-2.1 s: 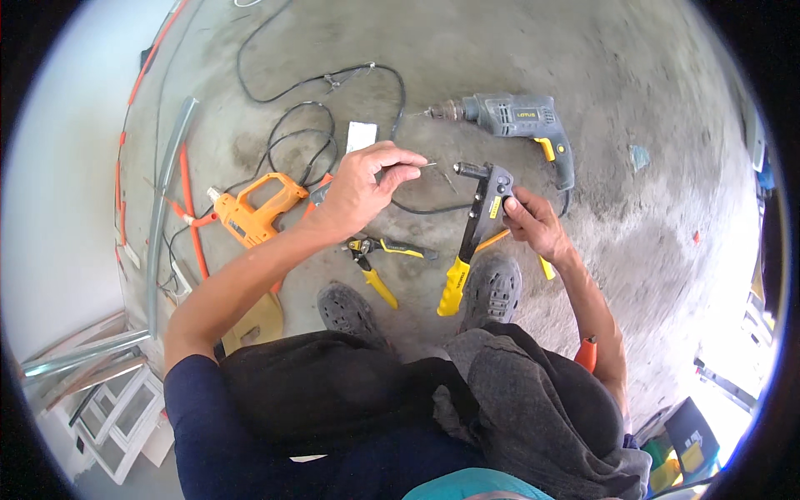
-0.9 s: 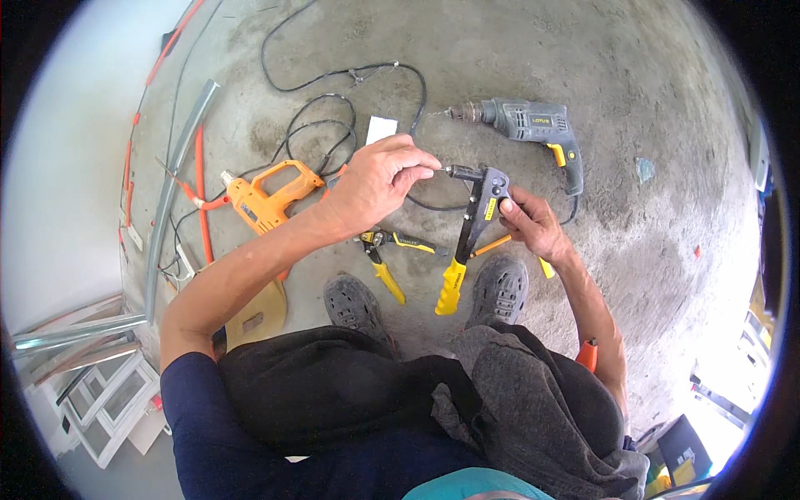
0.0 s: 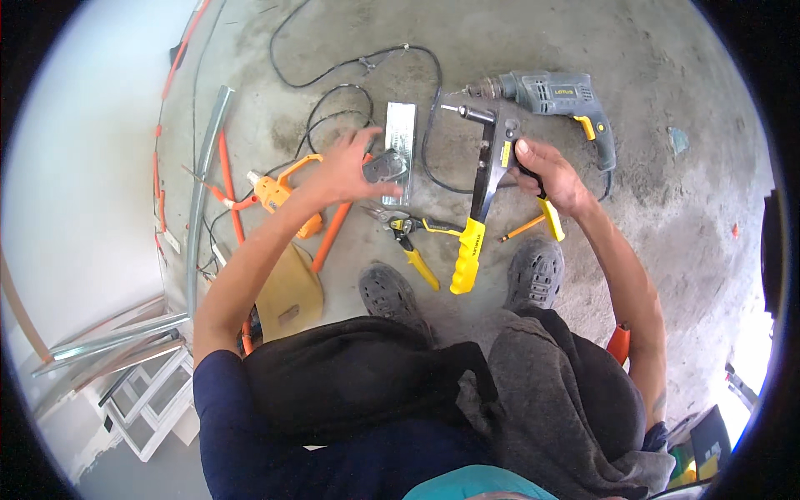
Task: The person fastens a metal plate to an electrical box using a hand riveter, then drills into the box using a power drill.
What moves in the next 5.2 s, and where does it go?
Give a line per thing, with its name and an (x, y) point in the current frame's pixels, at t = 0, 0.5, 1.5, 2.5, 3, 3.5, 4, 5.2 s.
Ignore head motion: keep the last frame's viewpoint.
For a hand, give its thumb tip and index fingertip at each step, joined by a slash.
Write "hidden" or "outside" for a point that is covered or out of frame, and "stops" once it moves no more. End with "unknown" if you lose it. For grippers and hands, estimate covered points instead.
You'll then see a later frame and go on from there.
black and yellow hand riveter: (495, 160) (475, 198) (477, 184) (473, 174) (474, 172) (465, 169) (458, 168) (431, 155)
small blind rivet: (449, 107) (424, 165) (429, 146) (425, 137) hidden hidden hidden hidden
metal electrical box: (385, 167) (383, 182) (355, 137) (371, 117) (375, 109) (366, 108) (362, 115) (329, 116)
left hand: (394, 176)/(382, 129) (383, 199)/(377, 164) (389, 139)/(382, 111) (395, 133)/(393, 100) (391, 132)/(390, 101) (390, 134)/(392, 97) (409, 139)/(392, 103) (393, 117)/(378, 80)
right hand: (518, 140)/(509, 163) (493, 178)/(503, 200) (494, 170)/(501, 175) (492, 165)/(503, 168) (494, 163)/(502, 165) (482, 166)/(496, 167) (473, 162)/(489, 166) (443, 148)/(456, 146)

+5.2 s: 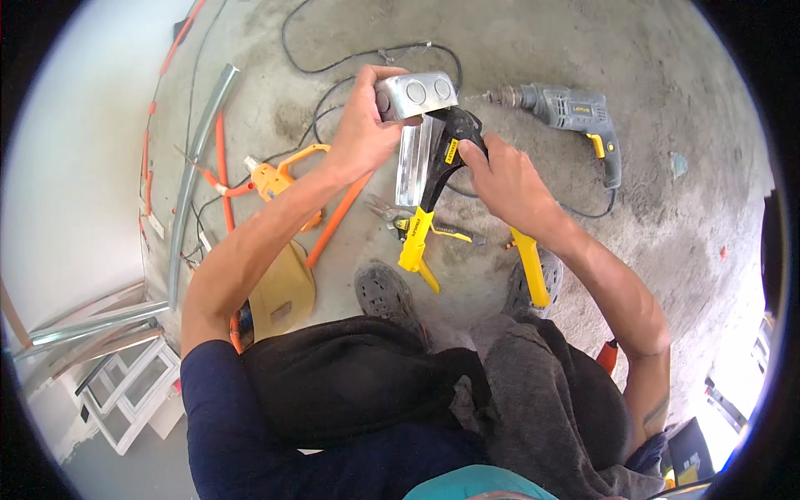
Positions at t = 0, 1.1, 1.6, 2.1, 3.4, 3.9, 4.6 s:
black and yellow hand riveter: (450, 156) (502, 146) (512, 155) (521, 158) (478, 180) (479, 185) (476, 186)
small blind rivet: hidden hidden (458, 103) (472, 105) (423, 144) (423, 152) (417, 156)
metal electrical box: (416, 96) (488, 56) (483, 106) (493, 112) (446, 152) stops
short silver metal plate: (414, 162) (414, 162) (414, 162) (414, 162) (396, 138) (406, 137) (418, 131)
left hand: (415, 113)/(405, 73) (518, 96)/(460, 53) (480, 48)/(462, 111) (430, 128)/(387, 106) (389, 162)/(359, 148) (401, 171)/(396, 155) (415, 169)/(415, 140)
right hand: (465, 151)/(475, 149) (521, 130)/(517, 131) (534, 140)/(518, 141) (547, 146)/(531, 150) (496, 168)/(498, 170) (495, 176)/(500, 173) (490, 181)/(494, 170)

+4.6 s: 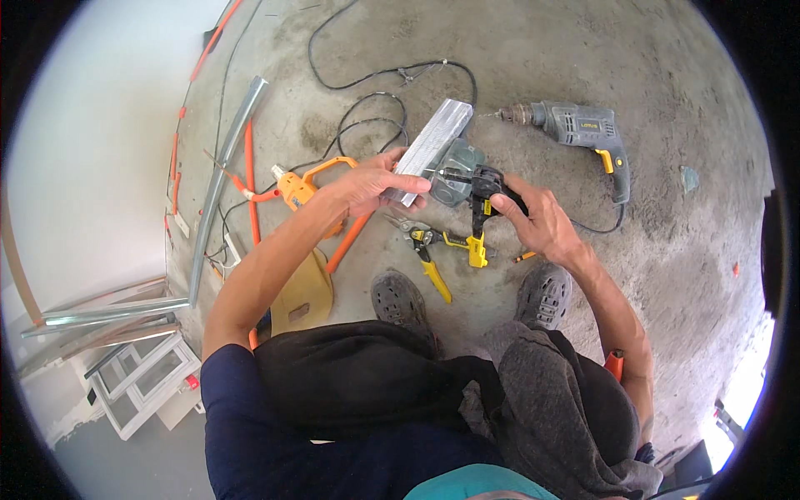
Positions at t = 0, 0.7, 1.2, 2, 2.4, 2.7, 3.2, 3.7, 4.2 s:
black and yellow hand riveter: (485, 200) (485, 192) (484, 186) (519, 173) (534, 149) (535, 141) (535, 164) (529, 166) (501, 154)
metal electrical box: (456, 171) (457, 162) (458, 153) (489, 141) (504, 124) (506, 126) (501, 141) (488, 137) (477, 124)
short silver metal plate: (431, 147) (433, 139) (432, 133) (448, 133) (459, 115) (468, 121) (467, 141) (454, 137) (449, 136)
left hand: (429, 183)/(431, 156) (422, 178)/(435, 145) (424, 171)/(434, 140) (463, 181)/(474, 170) (488, 164)/(487, 141) (490, 166)/(478, 140) (463, 145)/(492, 152) (469, 155)/(481, 152) (471, 137)/(476, 127)
right hand: (497, 195)/(503, 186) (498, 191)/(505, 178) (497, 185)/(505, 174) (523, 183)/(536, 164) (524, 159)/(537, 141) (533, 155)/(543, 136) (546, 178)/(542, 143) (543, 182)/(548, 155) (519, 162)/(523, 149)

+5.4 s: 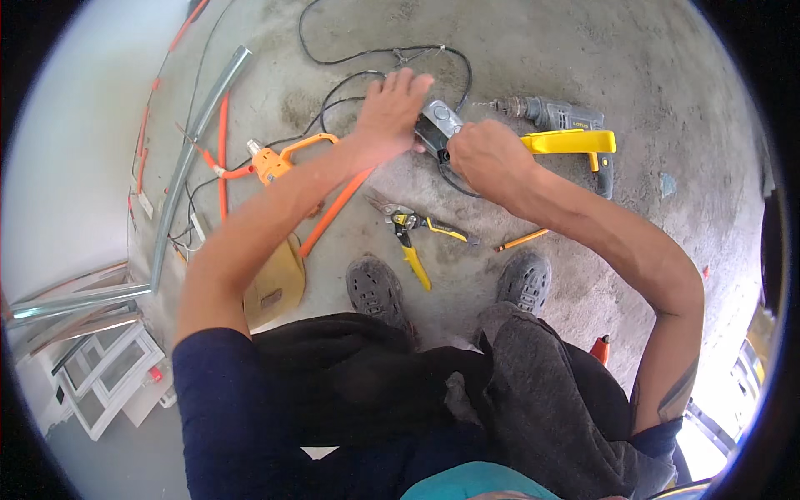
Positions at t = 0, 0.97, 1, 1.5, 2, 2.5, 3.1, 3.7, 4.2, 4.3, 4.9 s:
black and yellow hand riveter: (538, 142) (467, 149) (466, 149) (459, 152) (487, 163) (480, 175) (479, 178) (491, 145) (499, 154) (499, 160) (488, 173)
metal electrical box: (438, 127) (449, 132) (450, 131) (445, 134) (445, 133) (449, 129) (457, 129) (457, 113) (462, 117) (460, 122) (452, 133)
short silver metal plate: hidden (459, 161) (458, 160) (453, 162) (451, 158) (450, 155) (452, 157) (452, 143) (451, 149) (450, 153) (450, 159)
left hand: (418, 125)/(417, 80) (434, 149)/(444, 106) (435, 149)/(444, 107) (429, 148)/(436, 109) (425, 146)/(436, 107) (427, 144)/(439, 103) (433, 141)/(443, 107) (433, 134)/(442, 88) (434, 141)/(444, 103) (433, 145)/(443, 108) (428, 148)/(441, 106)
right hand: (477, 163)/(476, 163) (483, 157)/(491, 150) (486, 157)/(493, 150) (488, 165)/(490, 158) (513, 189)/(514, 163) (490, 193)/(496, 185) (490, 201)/(493, 192) (491, 151)/(504, 160) (506, 183)/(520, 180) (504, 191)/(518, 188) (470, 212)/(506, 197)

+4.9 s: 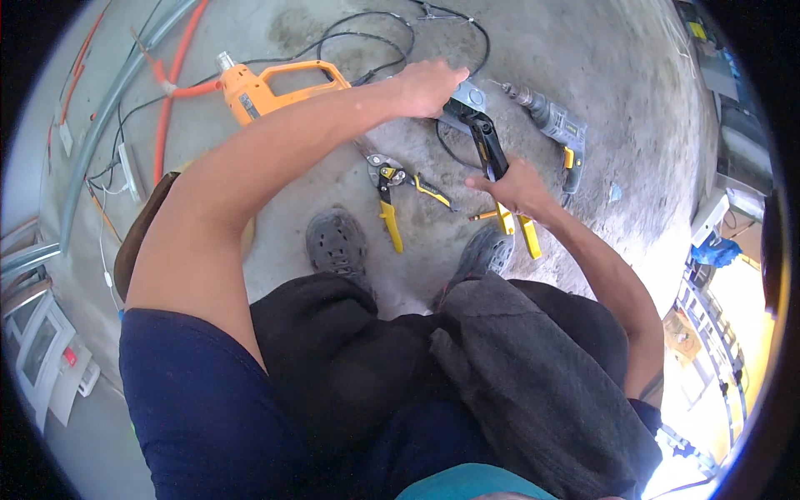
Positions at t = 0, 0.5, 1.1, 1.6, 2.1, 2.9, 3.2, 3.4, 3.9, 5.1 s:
short silver metal plate: (455, 125) (453, 122) (393, 84) stops
right hand: (468, 180)/(498, 174) (471, 181)/(497, 172) (475, 185)/(497, 168) (483, 182)/(506, 156) (505, 177)/(510, 168) (490, 186)/(504, 187) (481, 184)/(500, 179) (474, 186)/(495, 179) (478, 175)/(502, 158) (515, 196)/(525, 165)

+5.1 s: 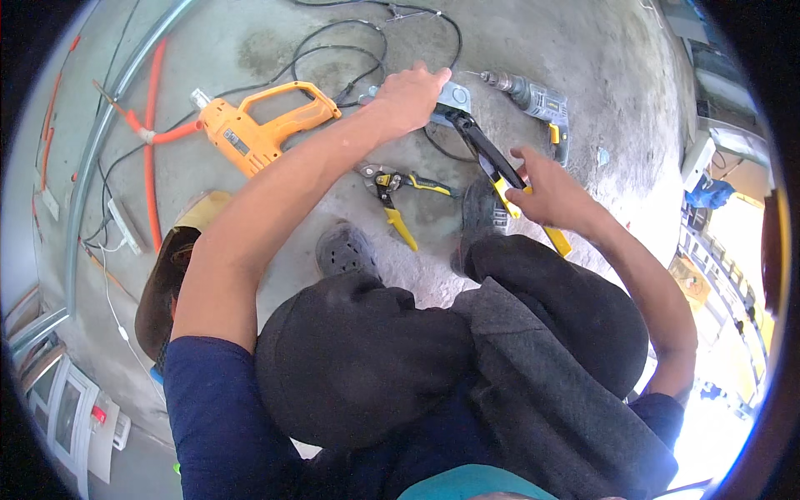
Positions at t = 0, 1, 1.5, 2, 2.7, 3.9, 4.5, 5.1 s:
black and yellow hand riveter: (488, 154) (479, 146) (475, 144) (475, 145) (485, 148) (476, 146) stops
right hand: (510, 184)/(515, 152) (477, 169)/(492, 168) (464, 172)/(479, 165) (473, 171)/(486, 148) (494, 181)/(502, 169) (474, 169)/(491, 168) (466, 170)/(487, 166) (461, 167)/(475, 160)

